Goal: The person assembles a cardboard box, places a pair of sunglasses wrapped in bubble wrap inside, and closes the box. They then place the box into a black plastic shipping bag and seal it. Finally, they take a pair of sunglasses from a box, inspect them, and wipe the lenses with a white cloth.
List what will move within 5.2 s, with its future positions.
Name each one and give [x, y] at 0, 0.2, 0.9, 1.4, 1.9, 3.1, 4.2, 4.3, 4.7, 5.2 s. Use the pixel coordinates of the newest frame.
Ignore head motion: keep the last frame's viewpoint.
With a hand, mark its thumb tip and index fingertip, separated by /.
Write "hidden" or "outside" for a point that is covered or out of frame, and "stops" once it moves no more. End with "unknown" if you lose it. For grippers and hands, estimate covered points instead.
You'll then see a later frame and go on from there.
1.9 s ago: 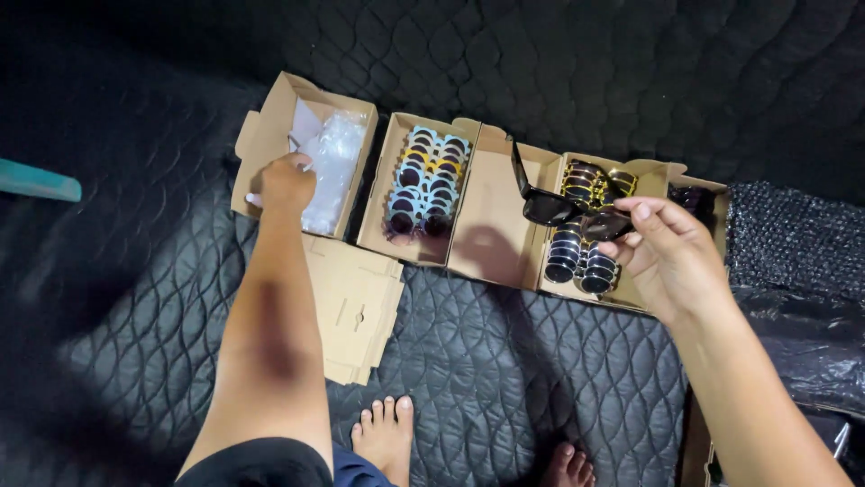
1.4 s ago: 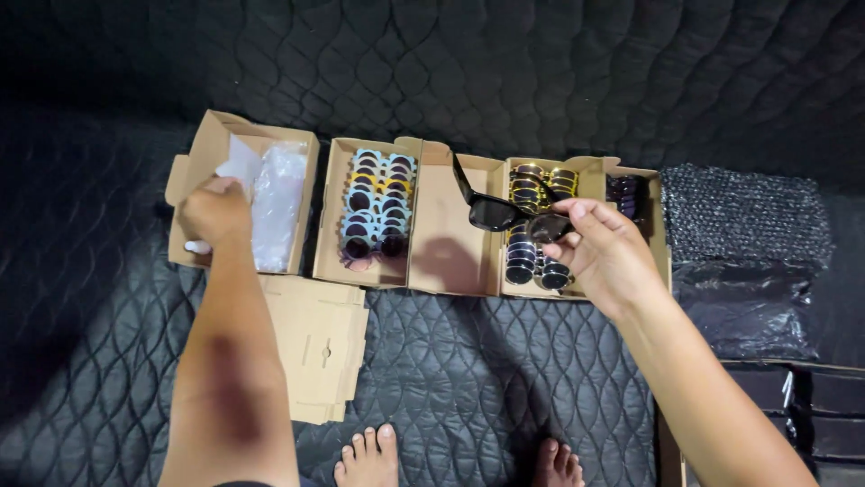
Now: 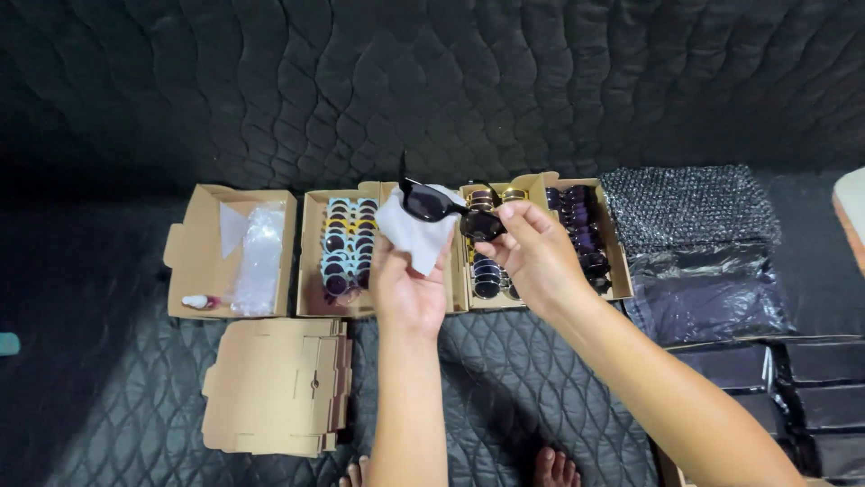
black sunglasses: [456, 212] [456, 232] [467, 246] [487, 229] [526, 221] [543, 226] [556, 222] [559, 221] [560, 230] [558, 238]
white cleaning cloth: [416, 235] [420, 233] [449, 242] [427, 224] [483, 245] [480, 241] [472, 231] [493, 241] [504, 236] [451, 226]
left hand: [412, 233]/[402, 206] [424, 225]/[418, 210] [453, 232]/[449, 227] [431, 219]/[432, 212] [507, 250]/[500, 230] [494, 245]/[489, 224] [472, 221]/[467, 218] [517, 250]/[501, 227] [509, 231]/[504, 226] [423, 205]/[433, 199]
right hand: [504, 210]/[502, 214] [508, 226]/[506, 233] [494, 289]/[507, 259] [531, 238]/[524, 229] [535, 221]/[523, 217] [533, 232]/[534, 218] [536, 236]/[539, 225] [539, 229]/[543, 219] [523, 238]/[548, 218] [539, 246]/[543, 247]

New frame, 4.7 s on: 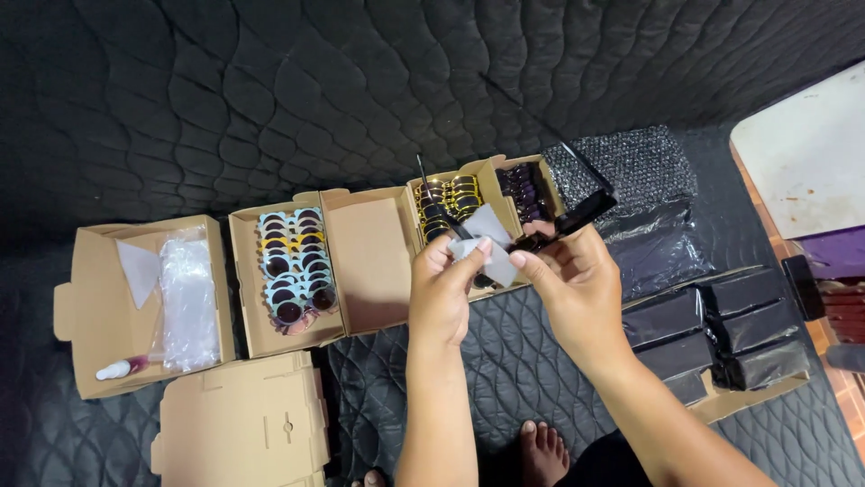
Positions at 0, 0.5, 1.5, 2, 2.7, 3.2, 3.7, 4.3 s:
white cleaning cloth: [484, 248] [421, 240] [403, 227] [394, 233] [397, 243] [398, 235] [406, 242] [445, 225]
left hand: [491, 243]/[483, 237] [387, 222]/[397, 213] [375, 228]/[396, 215] [378, 229]/[397, 213] [393, 232]/[405, 216] [390, 227]/[396, 212] [394, 227]/[401, 199] [410, 232]/[421, 209]
right hand: [511, 254]/[533, 227] [529, 259]/[530, 258] [528, 249]/[518, 256] [526, 251]/[524, 261] [519, 251]/[524, 256] [519, 250]/[526, 256] [525, 248]/[529, 251] [532, 242]/[533, 249]

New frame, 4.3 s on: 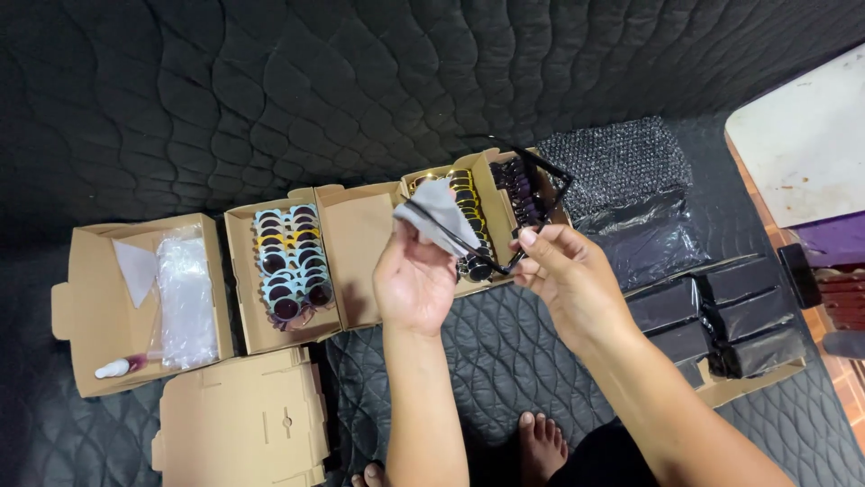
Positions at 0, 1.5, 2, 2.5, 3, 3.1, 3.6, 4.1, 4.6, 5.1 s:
white cleaning cloth: [435, 218] [493, 266] [413, 231] [489, 251] [416, 236] [424, 236] [488, 265] [425, 246] [495, 251] [414, 229]
left hand: [400, 226]/[411, 203] [497, 268]/[479, 244] [386, 227]/[398, 218] [498, 259]/[482, 233] [388, 226]/[396, 219] [394, 232]/[404, 223] [469, 251]/[474, 243] [393, 230]/[402, 210] [489, 255]/[482, 242] [373, 219]/[397, 213]
right hand: [520, 233]/[523, 240] [519, 236]/[514, 230] [520, 247]/[518, 237] [519, 232]/[521, 221] [518, 248]/[516, 245] [516, 247]/[514, 246] [516, 237]/[517, 225] [523, 245]/[521, 240] [514, 232]/[523, 213] [515, 247]/[512, 252]

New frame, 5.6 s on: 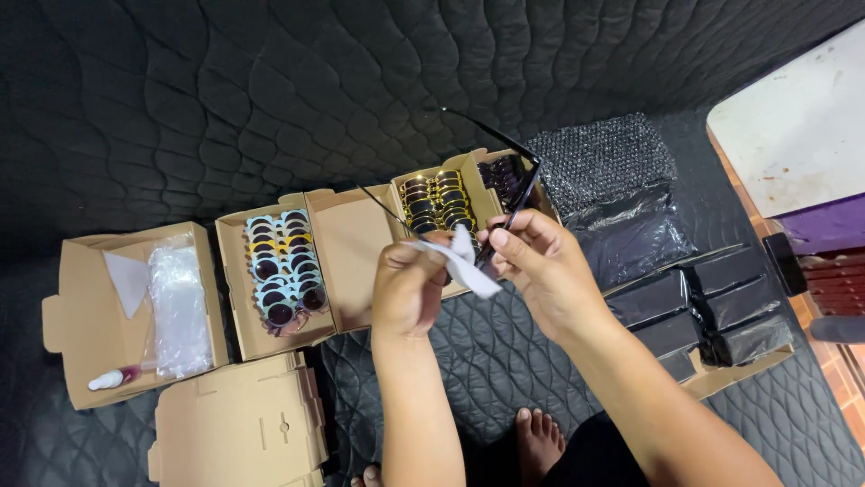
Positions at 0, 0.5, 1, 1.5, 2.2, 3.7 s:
black sunglasses: [510, 216] [525, 218] [527, 216] [531, 207] [526, 217] [519, 222]
white cleaning cloth: [459, 261] [413, 239] [427, 244] [483, 252] [443, 255] [479, 272]
left hand: [446, 250]/[445, 246] [383, 232]/[392, 224] [403, 229]/[408, 223] [474, 258]/[462, 235] [425, 229]/[433, 227] [465, 266]/[462, 256]
right hand: [490, 230]/[488, 219] [510, 239]/[503, 229] [508, 236]/[510, 223] [506, 228]/[512, 209] [510, 235]/[507, 225] [506, 242]/[506, 237]

